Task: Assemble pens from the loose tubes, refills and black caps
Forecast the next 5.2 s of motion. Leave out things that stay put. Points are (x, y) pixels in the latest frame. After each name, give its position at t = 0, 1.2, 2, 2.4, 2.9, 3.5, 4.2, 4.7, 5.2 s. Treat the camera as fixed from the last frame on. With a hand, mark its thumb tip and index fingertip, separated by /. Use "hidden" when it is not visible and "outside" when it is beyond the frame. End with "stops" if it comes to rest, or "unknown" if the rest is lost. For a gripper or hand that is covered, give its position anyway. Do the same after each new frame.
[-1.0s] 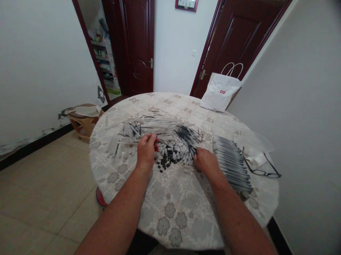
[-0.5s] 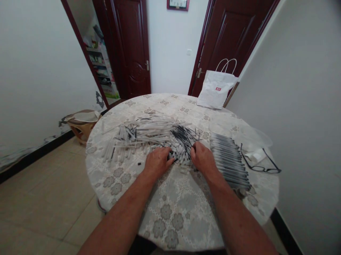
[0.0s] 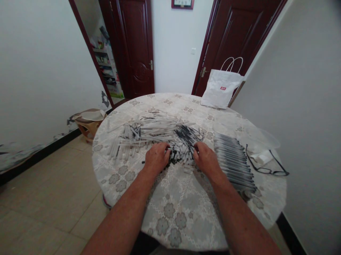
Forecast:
translucent pen tube: hidden hidden hidden hidden hidden (164, 144) (157, 138) (168, 145) (160, 140)
left hand: (170, 151)/(170, 148) (170, 152)/(171, 150) (162, 145)/(164, 145) (160, 145)/(162, 144) (158, 146)/(161, 146) (169, 142)/(170, 143) (153, 134)/(154, 136) (174, 146)/(173, 145) (158, 136)/(159, 139)
right hand: (196, 151)/(194, 148) (192, 152)/(190, 150) (188, 150)/(188, 150) (174, 140)/(172, 138) (165, 141)/(167, 141) (178, 151)/(176, 151) (187, 149)/(181, 148) (184, 155)/(177, 143) (184, 151)/(180, 145)

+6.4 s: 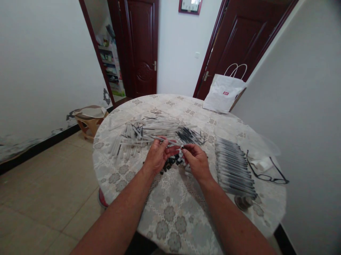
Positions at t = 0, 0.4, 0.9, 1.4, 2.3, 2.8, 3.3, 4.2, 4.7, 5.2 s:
left hand: (170, 141)/(166, 140) (170, 141)/(166, 141) (171, 141)/(167, 141) (172, 142)/(168, 142) (172, 143)/(170, 144) stops
right hand: (184, 150)/(184, 147) (183, 149)/(183, 148) (183, 150)/(184, 148) (184, 150)/(183, 148) (186, 151)/(184, 154) (187, 150)/(185, 158) stops

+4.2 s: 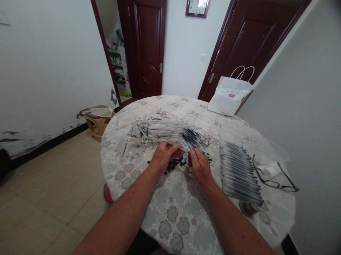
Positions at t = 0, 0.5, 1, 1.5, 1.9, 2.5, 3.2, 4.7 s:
translucent pen tube: (176, 145) (176, 146) (177, 147) (204, 134) (203, 133) (196, 140) (176, 147) (235, 144)
left hand: (179, 145)/(176, 145) (179, 145)/(175, 145) (178, 144)/(176, 144) (186, 164)/(186, 161) (193, 178)/(194, 177) (175, 143)/(174, 140) (165, 138)/(165, 135) (168, 138)/(168, 138)

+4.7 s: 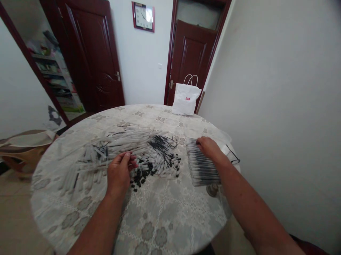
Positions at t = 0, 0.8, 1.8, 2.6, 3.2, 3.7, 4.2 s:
translucent pen tube: hidden hidden (100, 161) (128, 160) (127, 158) stops
black ink refill: hidden hidden hidden hidden (167, 149) (158, 151) (153, 155)
left hand: (130, 153)/(131, 153) (121, 155)/(123, 154) (112, 158)/(117, 158) (135, 155)/(137, 157) (129, 153)/(129, 156) (132, 154)/(133, 156) (129, 153)/(130, 155)
right hand: (198, 145)/(197, 144) (168, 160)/(167, 159) (148, 154)/(148, 155) (152, 154)/(150, 152) (171, 152)/(170, 151) (166, 153)/(164, 154) (165, 155)/(163, 156)

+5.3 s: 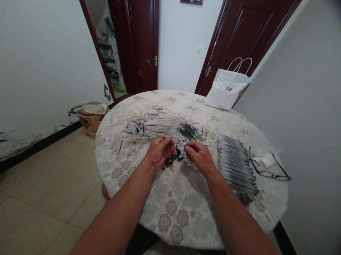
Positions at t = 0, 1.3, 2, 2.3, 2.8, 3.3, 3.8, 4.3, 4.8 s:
left hand: (171, 137)/(172, 139) (178, 142)/(178, 139) (177, 141)/(177, 139) (179, 142)/(179, 141) (180, 144)/(180, 142) (178, 143)/(179, 142) (178, 142)/(178, 141) (179, 143)/(179, 143) (179, 144)/(180, 144)

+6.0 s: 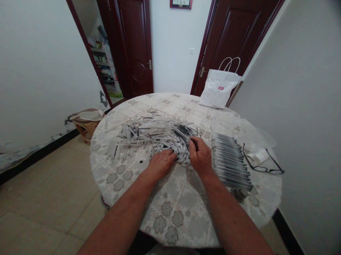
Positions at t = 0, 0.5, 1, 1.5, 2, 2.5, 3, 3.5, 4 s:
translucent pen tube: (184, 135) (177, 140) (179, 138) (183, 136) (183, 136) (164, 143) (164, 144) (165, 144) (172, 147)
left hand: (174, 161)/(175, 161) (155, 136)/(156, 133) (168, 146)/(170, 144) (170, 158)/(173, 154) (170, 153)/(173, 151) (148, 135)/(148, 135) (153, 136)/(152, 135) (154, 135)/(154, 136) (167, 141)/(167, 140)
right hand: (192, 143)/(189, 139) (185, 147)/(184, 144) (187, 145)/(185, 143) (190, 144)/(188, 141) (189, 144)/(188, 141) (178, 153)/(175, 150) (176, 154)/(173, 150) (174, 151)/(174, 153) (178, 154)/(177, 155)

